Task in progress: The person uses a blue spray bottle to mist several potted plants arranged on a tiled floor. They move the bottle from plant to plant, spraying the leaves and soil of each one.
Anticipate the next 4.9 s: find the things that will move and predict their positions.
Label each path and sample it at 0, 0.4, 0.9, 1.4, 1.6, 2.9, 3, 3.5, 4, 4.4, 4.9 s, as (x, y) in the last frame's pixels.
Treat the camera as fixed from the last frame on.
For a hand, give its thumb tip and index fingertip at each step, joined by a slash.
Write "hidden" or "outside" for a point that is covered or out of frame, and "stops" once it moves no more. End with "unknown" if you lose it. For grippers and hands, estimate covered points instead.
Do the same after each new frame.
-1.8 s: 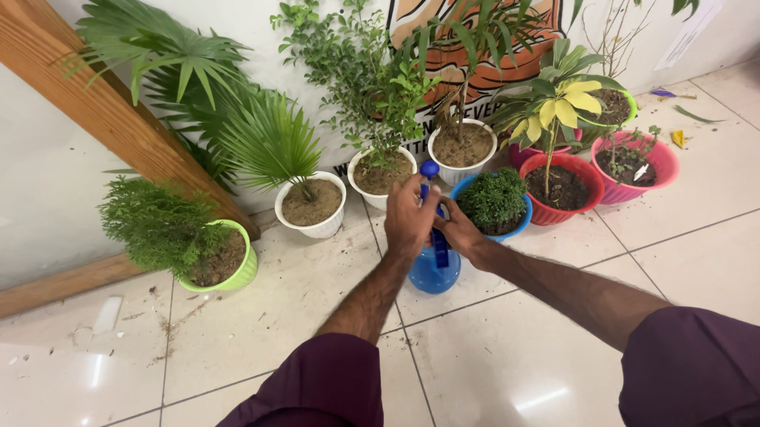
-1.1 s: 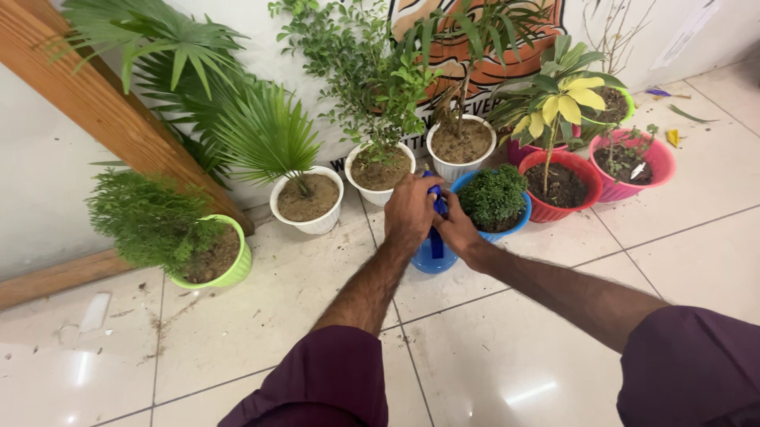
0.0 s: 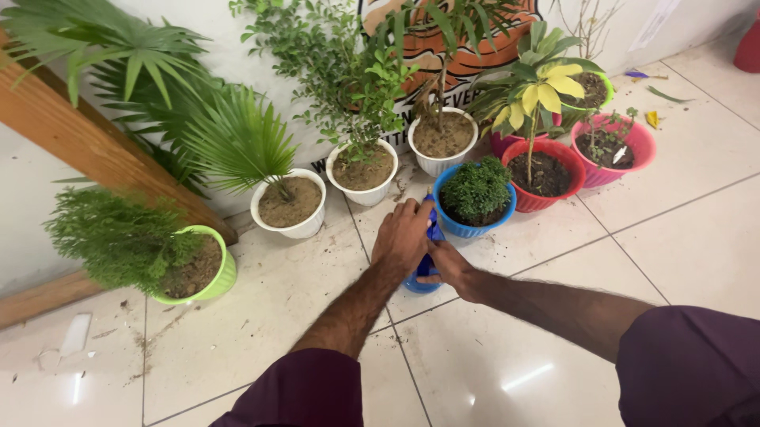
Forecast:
blue pump spray bottle: (425, 263) (430, 272) (447, 282) (450, 284) (457, 282) (489, 304) (489, 306) (518, 276) (512, 271) (529, 260) (534, 261)
left hand: (423, 230)/(430, 207) (448, 183)/(448, 160) (469, 217)/(462, 200) (470, 229)/(468, 213) (481, 232)/(475, 206) (508, 215)/(509, 198) (512, 219)/(509, 209) (524, 186)/(519, 172) (528, 169)/(527, 145) (530, 191)/(526, 177) (537, 160)/(532, 150)
right hand: (427, 236)/(416, 240) (432, 239)/(422, 254) (451, 245)/(438, 267) (460, 248)/(442, 269) (466, 247)/(450, 270) (501, 247)/(488, 277) (503, 248)/(489, 277) (523, 226)/(517, 259) (522, 218)/(515, 250) (529, 204)/(526, 237) (535, 199)/(527, 231)

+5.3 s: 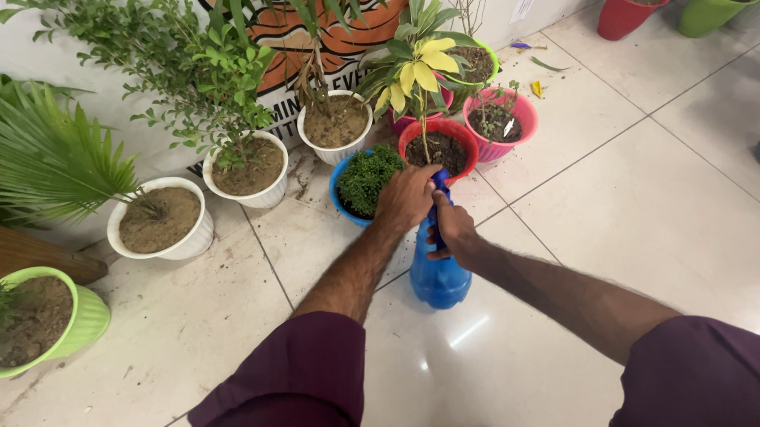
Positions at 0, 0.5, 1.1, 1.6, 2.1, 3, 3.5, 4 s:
blue pump spray bottle: (439, 259) (428, 253) (428, 258) (423, 266) (412, 283) (370, 303) (348, 295) (340, 289)
left hand: (433, 184)/(436, 168) (439, 196)/(435, 202) (437, 209)/(435, 201) (428, 218)/(430, 215) (415, 233)/(414, 237) (376, 262)/(362, 237) (348, 251)/(351, 234) (339, 243)/(344, 226)
right hand: (437, 189)/(433, 218) (439, 196)/(422, 217) (434, 206)/(424, 224) (422, 224)/(416, 231) (405, 235)/(398, 244) (359, 257)/(355, 276) (333, 249)/(336, 260) (327, 245)/(326, 254)

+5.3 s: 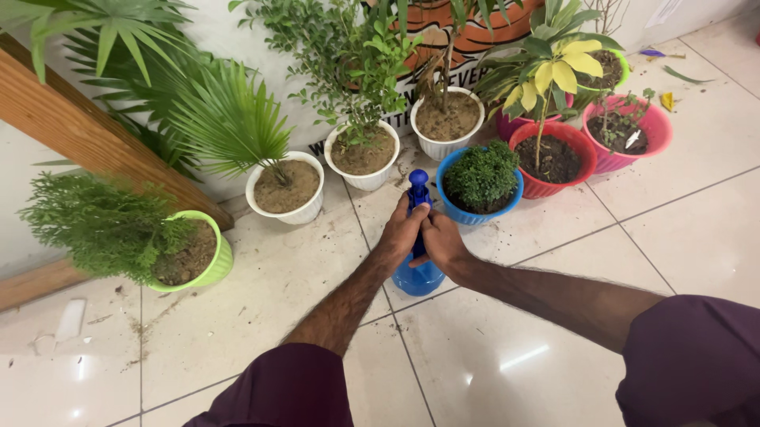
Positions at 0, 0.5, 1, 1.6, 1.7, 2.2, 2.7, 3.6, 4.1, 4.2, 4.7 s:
blue pump spray bottle: (418, 253) (402, 249) (392, 248) (388, 244) (389, 242) (386, 244) (375, 248) (346, 260) (335, 265) stops
left hand: (426, 201)/(414, 187) (402, 199)/(396, 189) (388, 197)/(384, 189) (382, 198)/(373, 184) (383, 196)/(369, 181) (380, 192)/(373, 184) (373, 195)/(361, 189) (330, 210)/(311, 203) (316, 214)/(306, 211) (316, 212)/(307, 212) (326, 209)/(313, 211)
right hand: (422, 212)/(409, 223) (399, 208)/(390, 217) (387, 204)/(382, 216) (380, 207)/(375, 210) (381, 205)/(377, 208) (378, 202)/(372, 208) (373, 203)/(368, 218) (328, 219)/(326, 228) (316, 225)/(316, 235) (315, 222)/(316, 239) (325, 220)/(322, 234)

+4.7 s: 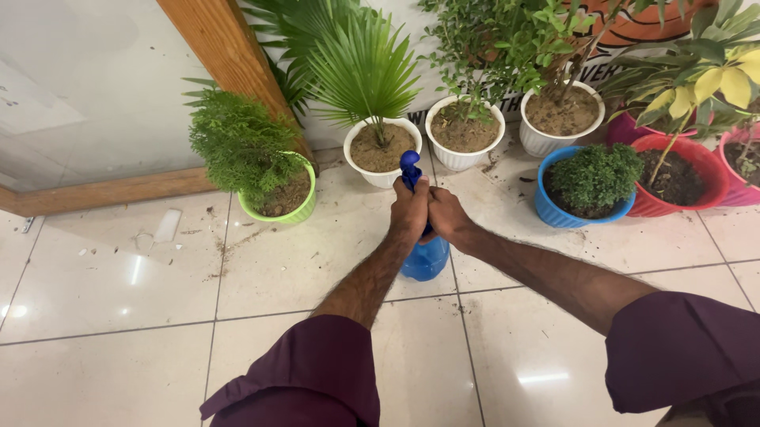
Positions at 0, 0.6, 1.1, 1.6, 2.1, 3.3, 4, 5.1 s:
blue pump spray bottle: (422, 237) (445, 230) (483, 226) (511, 226) (525, 239) (533, 259) (531, 282) (542, 286)
left hand: (424, 178)/(404, 177) (443, 174)/(429, 167) (495, 167)/(476, 165) (518, 171)/(502, 162) (552, 183)/(544, 170) (556, 209)/(552, 195) (554, 236)/(560, 231) (568, 241)/(565, 222)
right hand: (424, 188)/(413, 201) (445, 183)/(436, 193) (493, 179)/(478, 188) (517, 179)/(500, 189) (544, 197)/(523, 200) (556, 216)/(536, 219) (544, 241)/(533, 250) (555, 252)/(546, 258)

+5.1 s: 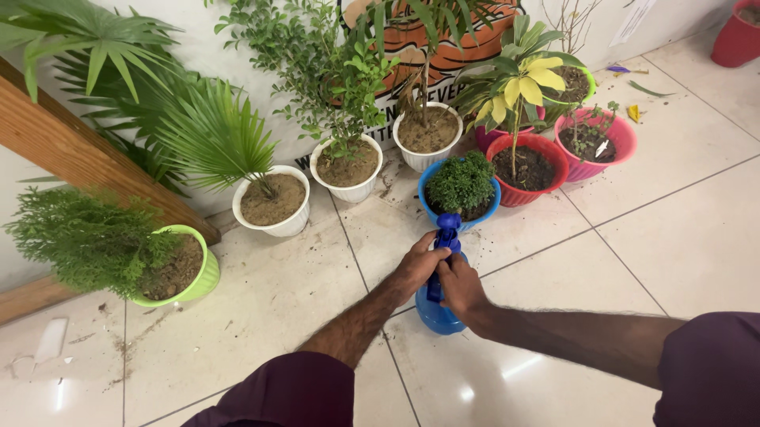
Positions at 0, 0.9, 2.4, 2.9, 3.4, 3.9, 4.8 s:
blue pump spray bottle: (442, 293) (431, 287) (428, 288) (428, 291) (426, 287) (424, 261) (415, 238)
left hand: (451, 247)/(449, 229) (445, 192)/(433, 173) (448, 188)/(442, 176) (448, 235)/(442, 211) (454, 206)/(441, 198) (431, 196)/(404, 198) (419, 187)/(417, 201)
right hand: (441, 260)/(440, 266) (435, 241)/(429, 272) (430, 244)/(421, 266) (431, 246)/(421, 272) (432, 237)/(421, 257) (427, 207)/(414, 217) (423, 189)/(406, 201)

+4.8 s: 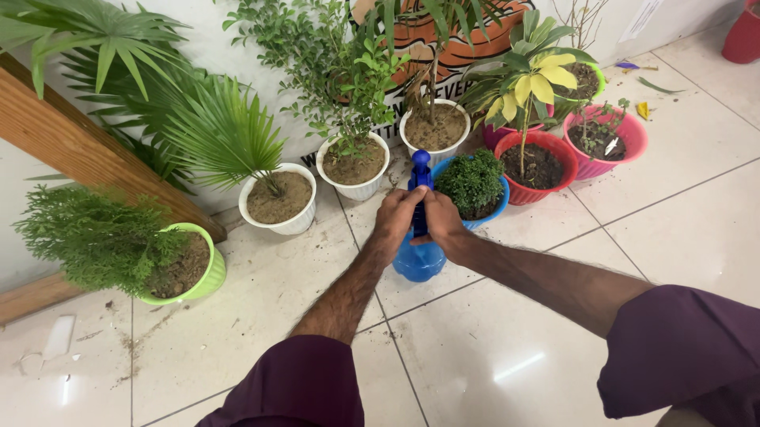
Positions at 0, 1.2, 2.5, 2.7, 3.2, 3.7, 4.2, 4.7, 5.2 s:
blue pump spray bottle: (419, 237) (359, 246) (319, 273) (310, 279) (284, 306) (285, 311) (286, 309) (307, 300) (345, 279)
left hand: (423, 187)/(421, 201) (345, 189)/(351, 209) (289, 219)/(303, 236) (281, 227)/(288, 242) (244, 251)/(251, 274) (245, 263)/(251, 280) (246, 260)/(252, 278) (268, 236)/(282, 257) (327, 210)/(333, 232)
right hand: (428, 188)/(411, 201) (350, 199)/(352, 214) (298, 225)/(307, 239) (289, 235)/(296, 243) (255, 254)/(270, 262) (254, 265)/(265, 277) (254, 262)/(267, 276) (281, 241)/(298, 259) (334, 217)/(342, 236)

